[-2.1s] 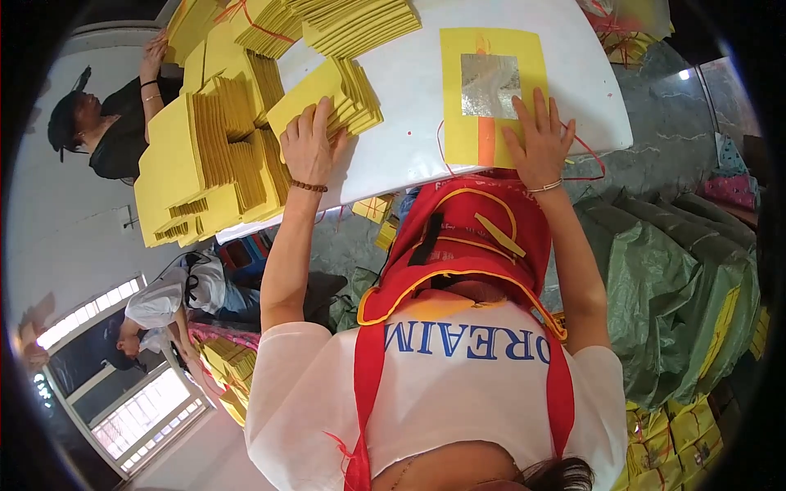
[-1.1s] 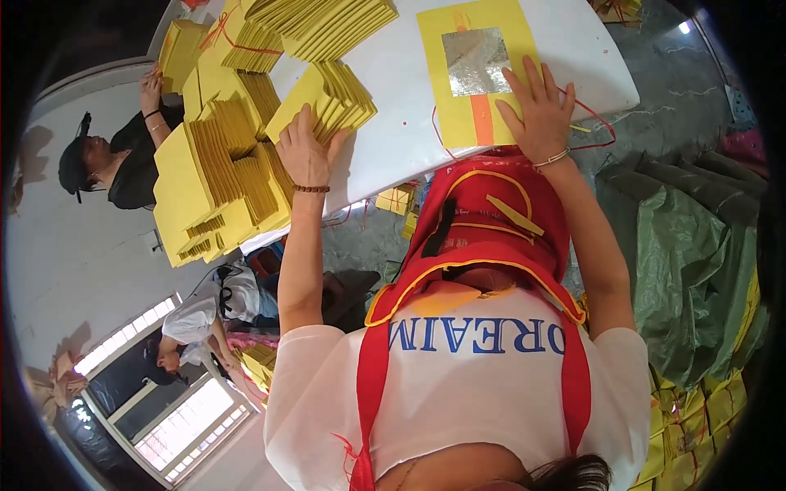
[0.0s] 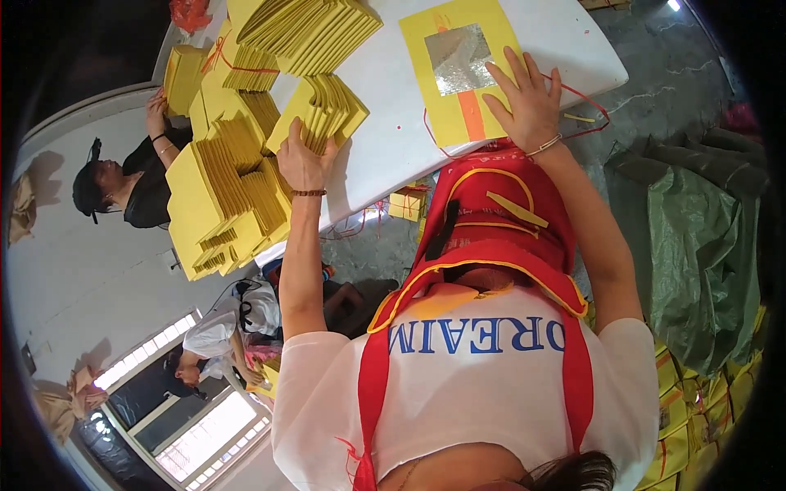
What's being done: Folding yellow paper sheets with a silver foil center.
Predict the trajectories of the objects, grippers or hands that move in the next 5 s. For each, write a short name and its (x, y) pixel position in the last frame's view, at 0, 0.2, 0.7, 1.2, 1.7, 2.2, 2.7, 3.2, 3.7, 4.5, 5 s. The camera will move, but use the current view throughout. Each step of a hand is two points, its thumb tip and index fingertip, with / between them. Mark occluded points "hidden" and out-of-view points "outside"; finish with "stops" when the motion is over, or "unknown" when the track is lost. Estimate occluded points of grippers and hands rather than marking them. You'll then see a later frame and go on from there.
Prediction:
left hand: (329, 138)/(296, 119) (340, 141)/(307, 117) (322, 161)/(286, 136) (323, 154)/(291, 121) (381, 123)/(365, 95) (466, 143)/(465, 116) (462, 131)/(460, 121) (453, 119)/(454, 117) (452, 116)/(453, 117) (449, 115)/(453, 115) (467, 137)/(465, 106)

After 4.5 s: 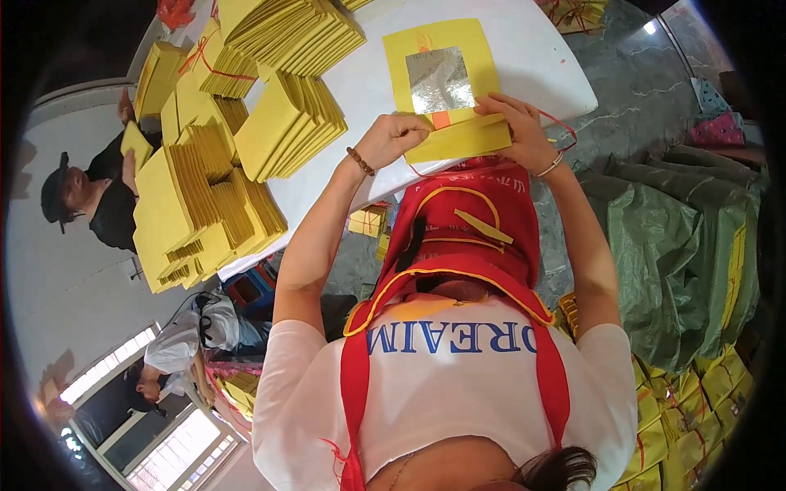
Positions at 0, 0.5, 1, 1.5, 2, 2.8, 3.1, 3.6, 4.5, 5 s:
yellow paper sheets with silver foil center: (441, 82) (441, 84) (441, 82) (439, 81) (440, 81) (440, 80) (440, 80) (441, 81) (442, 83) (445, 113)
left hand: (423, 134)/(426, 135) (440, 157)/(440, 127) (436, 159)/(451, 139) (427, 155)/(439, 135) (428, 158)/(442, 138) (425, 154)/(434, 138) (417, 137)/(419, 130) (428, 163)/(439, 139) (409, 134)/(408, 101) (401, 154)/(411, 139)
right hand: (485, 147)/(480, 100) (488, 138)/(482, 105) (487, 121)/(484, 102) (488, 120)/(484, 99) (487, 125)/(482, 108) (489, 125)/(483, 105) (490, 126)/(483, 103) (488, 124)/(482, 108) (490, 118)/(487, 109) (498, 139)/(493, 121)

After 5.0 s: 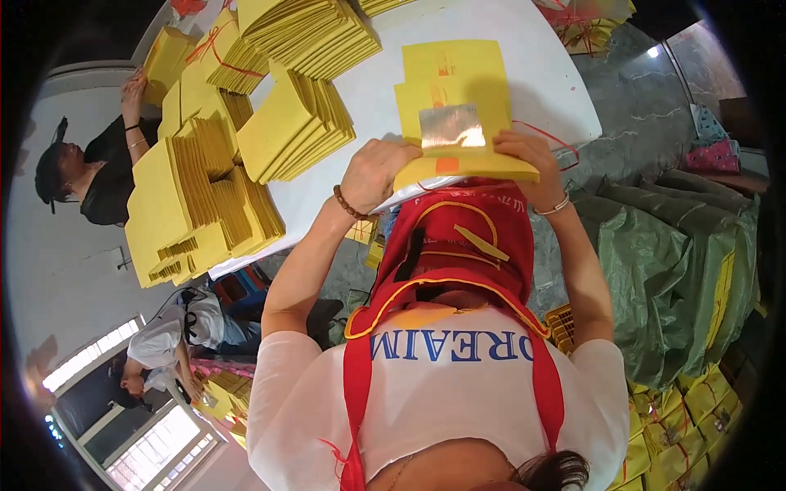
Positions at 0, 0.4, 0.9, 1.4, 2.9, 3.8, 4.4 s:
yellow paper sheets with silver foil center: (454, 130) (452, 119) (453, 117) (457, 115) (454, 108) (289, 122) (293, 125)
yellow paper sheets with silver foil center: (453, 61) (453, 61) (453, 61) (453, 61) (453, 61) (453, 61) (458, 108)
left hand: (409, 167)/(421, 153) (410, 133)/(409, 135) (410, 121)/(405, 126) (456, 119)/(443, 89) (450, 131)/(455, 97) (294, 148)/(286, 123) (280, 145)/(273, 142)
right hand: (504, 160)/(502, 142) (491, 138)/(497, 116) (488, 125)/(493, 100) (489, 125)/(496, 102) (512, 128)/(521, 100) (505, 114)/(506, 92) (480, 126)/(484, 100)

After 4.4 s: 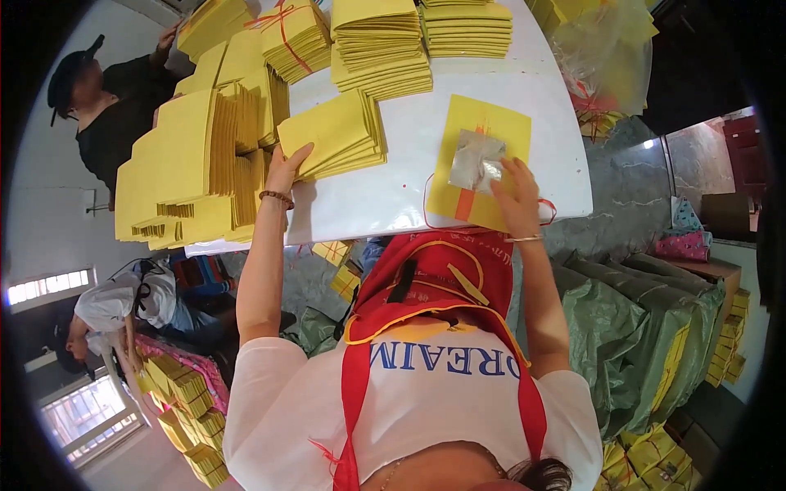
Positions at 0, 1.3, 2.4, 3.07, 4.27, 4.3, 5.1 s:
yellow paper sheets with silver foil center: (480, 163) (473, 157) (491, 157) stops
left hand: (309, 145)/(298, 139) (295, 136)/(272, 123) (468, 197)/(471, 191) (460, 178)/(461, 176) (465, 216)/(478, 199) stops
right hand: (495, 184)/(504, 162) (507, 159)/(509, 146) (531, 167)/(552, 148) (530, 191)/(537, 175) (527, 196)/(527, 183) (527, 196)/(527, 183) (536, 190)/(529, 181)

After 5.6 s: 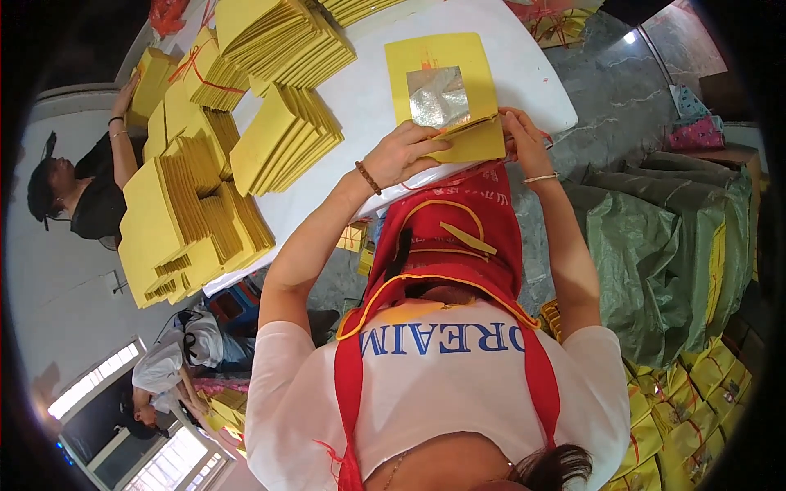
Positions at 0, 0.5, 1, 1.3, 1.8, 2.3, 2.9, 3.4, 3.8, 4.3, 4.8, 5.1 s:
yellow paper sheets with silver foil center: (440, 93) (438, 93) (442, 87) (446, 98) (440, 155) (441, 124) stops
left hand: (435, 164)/(448, 146) (425, 147)/(432, 140) (399, 118)/(408, 82) (399, 111)/(412, 93) (403, 189)/(417, 172) (408, 156)/(406, 150) (397, 130)/(388, 126) (397, 130)/(391, 126) (462, 127)/(455, 94) (463, 142)/(457, 102) (433, 118)/(432, 89) (445, 150)/(446, 107)
right hand: (508, 112)/(496, 108) (501, 118)/(499, 81) (486, 109)/(483, 97) (498, 106)/(499, 93) (478, 182)/(467, 169) (470, 152)/(471, 126) (469, 133)/(471, 108) (466, 129)/(468, 106) (467, 130)/(468, 106) (469, 143)/(469, 115) (434, 176)/(432, 139) (436, 174)/(435, 141)

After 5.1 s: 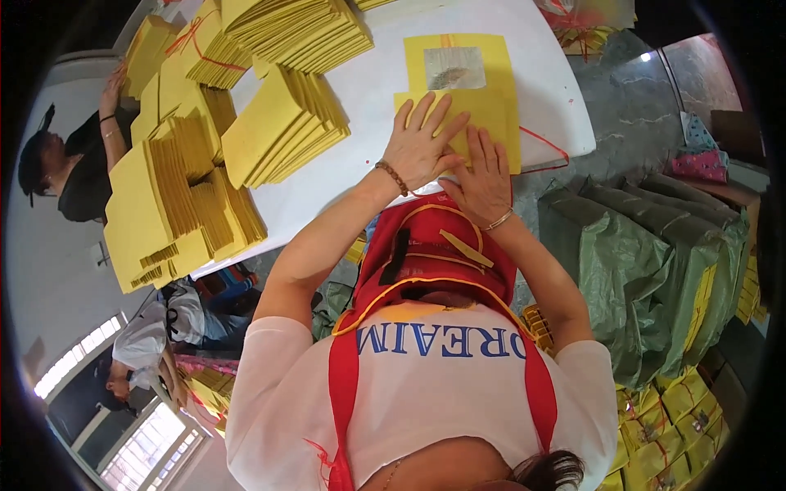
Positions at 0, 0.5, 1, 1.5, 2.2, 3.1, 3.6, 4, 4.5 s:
yellow paper sheets with silver foil center: (454, 130) (458, 130) (457, 127) (435, 140) (328, 201) (313, 201) stops
yellow paper sheets with silver foil center: (456, 69) (456, 69) (456, 69) (456, 69) (459, 105) (459, 112) (450, 146) (451, 136) (455, 145)
left hand: (455, 157)/(463, 114) (463, 173)/(470, 130) (462, 161)/(472, 126) (429, 165)/(446, 128) (342, 227)/(342, 198) (351, 166)/(350, 139) (418, 163)/(434, 135) (417, 160)/(436, 139) (432, 183)/(443, 157)
right hand: (443, 181)/(446, 147) (485, 173)/(498, 136) (480, 132)/(490, 97) (518, 116)/(522, 89) (498, 128)/(507, 99) (511, 108)/(505, 90) (519, 142)/(504, 124) (521, 155)/(511, 118) (497, 176)/(489, 157)

